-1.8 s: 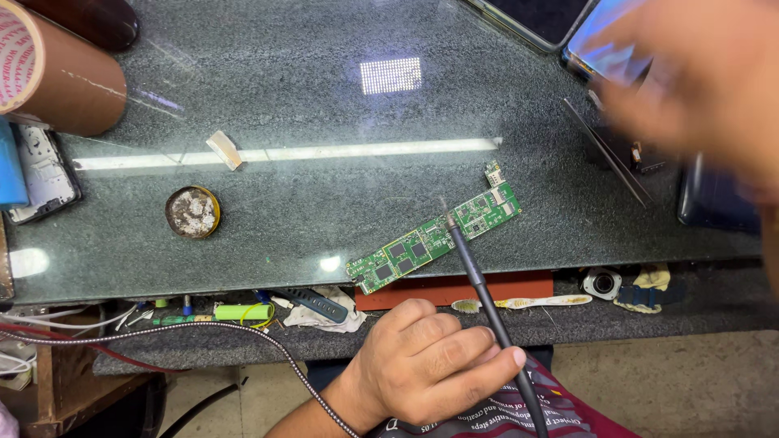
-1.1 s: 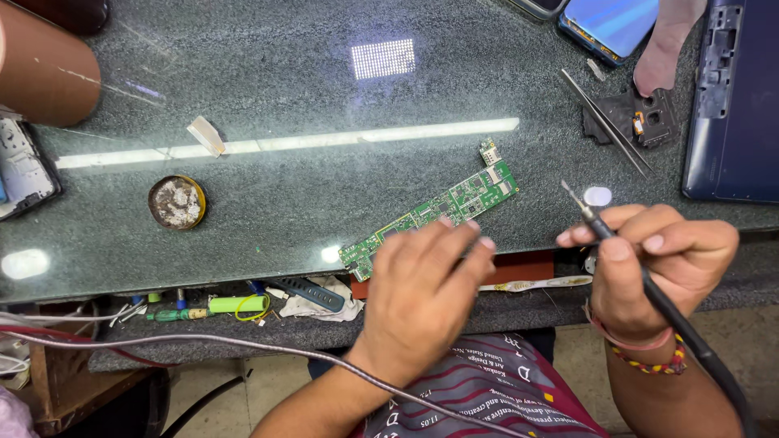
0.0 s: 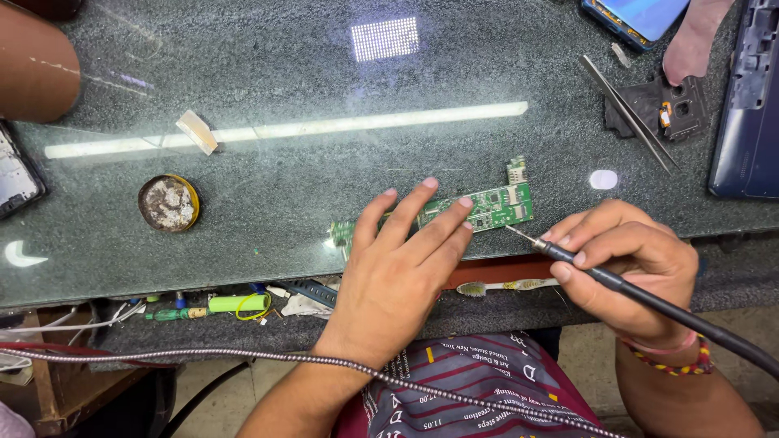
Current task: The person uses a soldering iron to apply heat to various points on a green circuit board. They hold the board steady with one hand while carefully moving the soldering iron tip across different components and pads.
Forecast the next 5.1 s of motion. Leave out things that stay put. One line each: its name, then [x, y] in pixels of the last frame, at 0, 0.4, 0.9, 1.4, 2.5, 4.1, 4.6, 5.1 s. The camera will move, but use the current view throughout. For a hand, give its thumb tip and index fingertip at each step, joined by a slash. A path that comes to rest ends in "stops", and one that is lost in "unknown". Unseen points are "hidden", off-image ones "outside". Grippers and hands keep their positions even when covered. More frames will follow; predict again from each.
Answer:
green circuit board: [432, 217] [425, 199] [429, 174] [428, 180] hidden [429, 180] stops
black soldering iron: [609, 280] [600, 276] [594, 271] [586, 274] [584, 273] [585, 274] [585, 273] [590, 269]
left hand: [444, 261]/[464, 229] [425, 222]/[433, 196] [451, 213]/[418, 174] [454, 216]/[420, 178] unknown
right hand: [558, 264]/[578, 265] [546, 270]/[568, 262] [539, 264]/[555, 259] [529, 269]/[542, 260] [529, 267]/[542, 258] stops

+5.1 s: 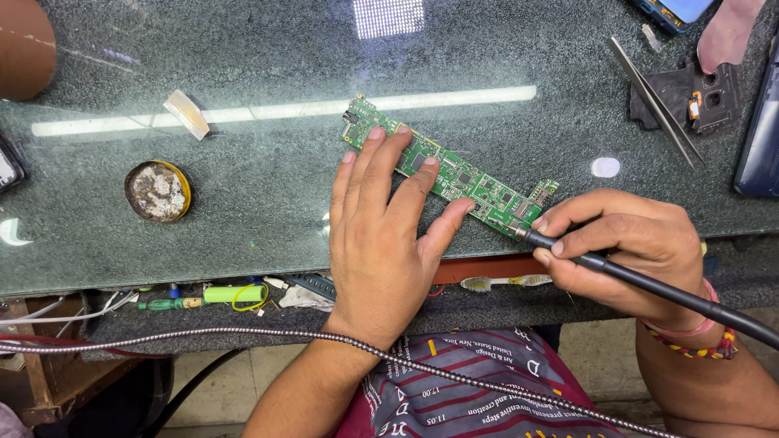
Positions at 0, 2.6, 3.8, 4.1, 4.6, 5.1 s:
black soldering iron: [609, 268] [609, 263] [609, 262] [616, 259] [663, 246] [672, 240]
right hand: [544, 257]/[562, 249] [547, 252]/[566, 246] [546, 251]/[565, 245] [556, 244]/[578, 236] [617, 216]/[642, 213] [619, 217]/[644, 206]

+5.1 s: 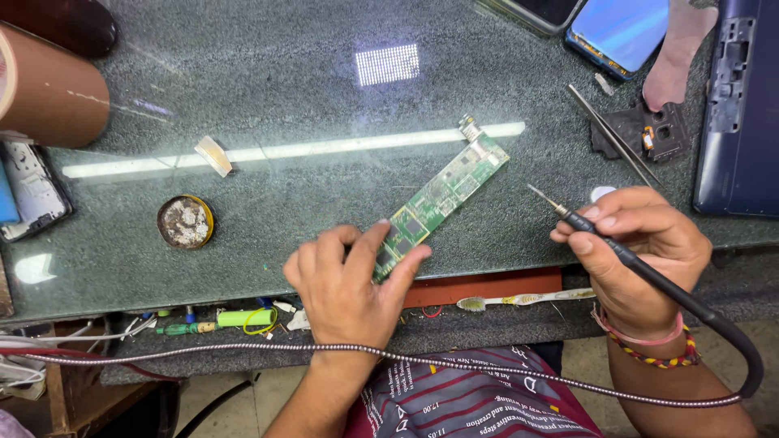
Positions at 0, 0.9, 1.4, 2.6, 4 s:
green circuit board: [436, 204] [482, 200] [478, 202] [464, 193] [459, 189]
black soldering iron: [623, 253] [593, 251] [596, 250] [558, 276] [571, 281]
left hand: [425, 257]/[385, 224] [453, 288]/[458, 258] [479, 274]/[482, 168] [476, 262]/[458, 160] [459, 254]/[455, 154]
right hand: [580, 235]/[598, 225] [539, 243]/[551, 231] [546, 237]/[559, 226] [515, 258]/[531, 253] [526, 283]/[538, 273]

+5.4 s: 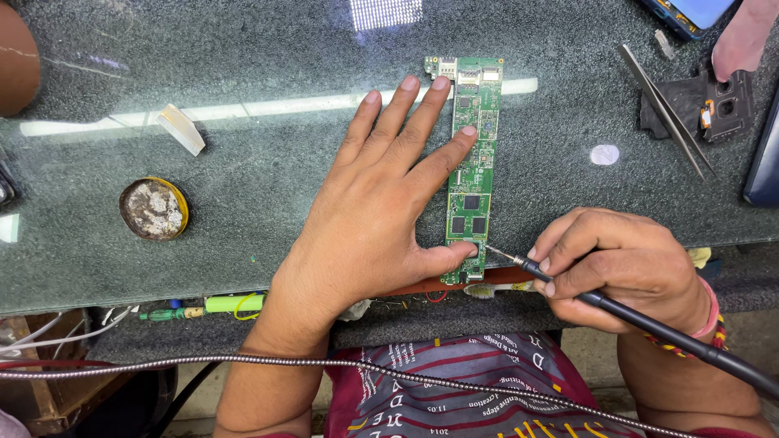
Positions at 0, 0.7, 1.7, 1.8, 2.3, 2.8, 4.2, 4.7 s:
green circuit board: [472, 169] [472, 168] [416, 205] [415, 204] [415, 202] [414, 199] hidden [414, 198]
black soldering iron: [601, 302] [611, 299] [601, 308] [593, 309] [583, 310] stops
left hand: [469, 249]/[473, 133] [470, 249]/[471, 132] [468, 288]/[379, 149] [465, 287]/[373, 152] unknown
right hand: [542, 301]/[560, 293] [553, 291]/[569, 283] [542, 285]/[570, 285] [536, 286]/[560, 286] [526, 290]/[543, 289] [525, 293]/[540, 290] stops

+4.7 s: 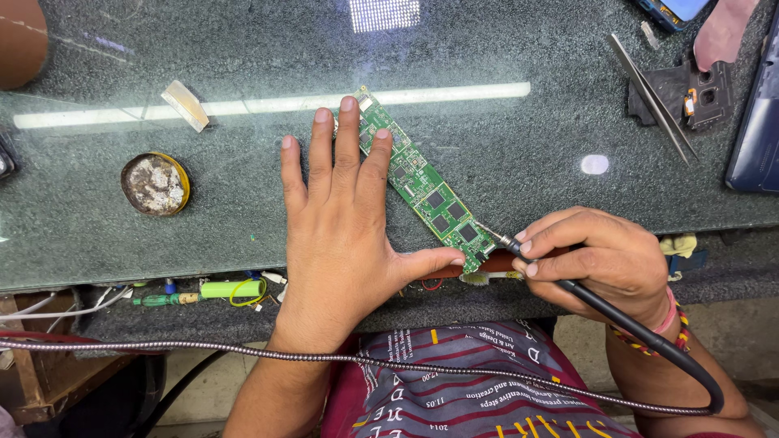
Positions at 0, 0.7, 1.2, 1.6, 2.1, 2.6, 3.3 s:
black soldering iron: [572, 286] [572, 284] [572, 284] [572, 284] [570, 283] [577, 281] [612, 272]
left hand: [461, 263]/[376, 131] [460, 265]/[377, 132] [461, 265]/[378, 131] [461, 264]/[378, 130] [460, 262]/[376, 131] [460, 262]/[376, 130] [443, 248]/[412, 181]
right hand: [517, 271]/[532, 266] [518, 272]/[533, 264] [518, 271]/[531, 265] [520, 269]/[534, 263] [517, 269]/[531, 264] [524, 263]/[542, 259] [560, 244]/[587, 246]

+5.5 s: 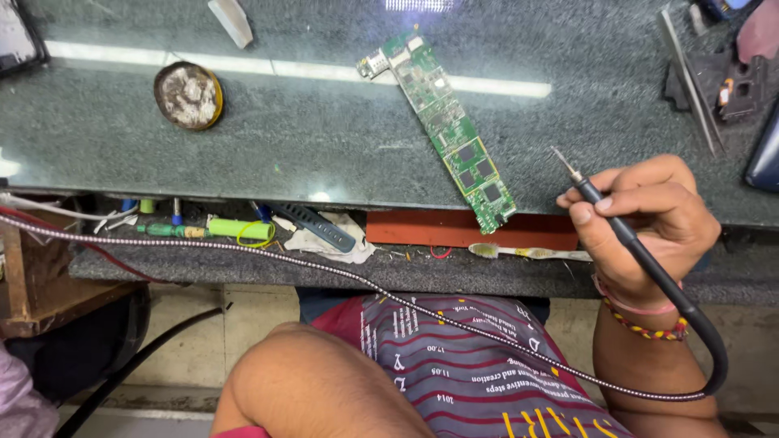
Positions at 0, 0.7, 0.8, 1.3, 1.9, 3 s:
green circuit board: [449, 131] [461, 121] [467, 115] [467, 127] [417, 60] [413, 59]
black soldering iron: [626, 236] [591, 258] [589, 263] [608, 259] [638, 143] [609, 151]
left hand: outside [502, 248]/[479, 153] [504, 238]/[486, 147] [499, 247]/[481, 153] [487, 133]/[463, 78] [470, 99]/[449, 51]
right hand: [576, 203]/[605, 205] [548, 238]/[578, 234] [545, 242]/[575, 238] [560, 236]/[591, 229] [573, 135]/[583, 119] [571, 165]/[569, 147]

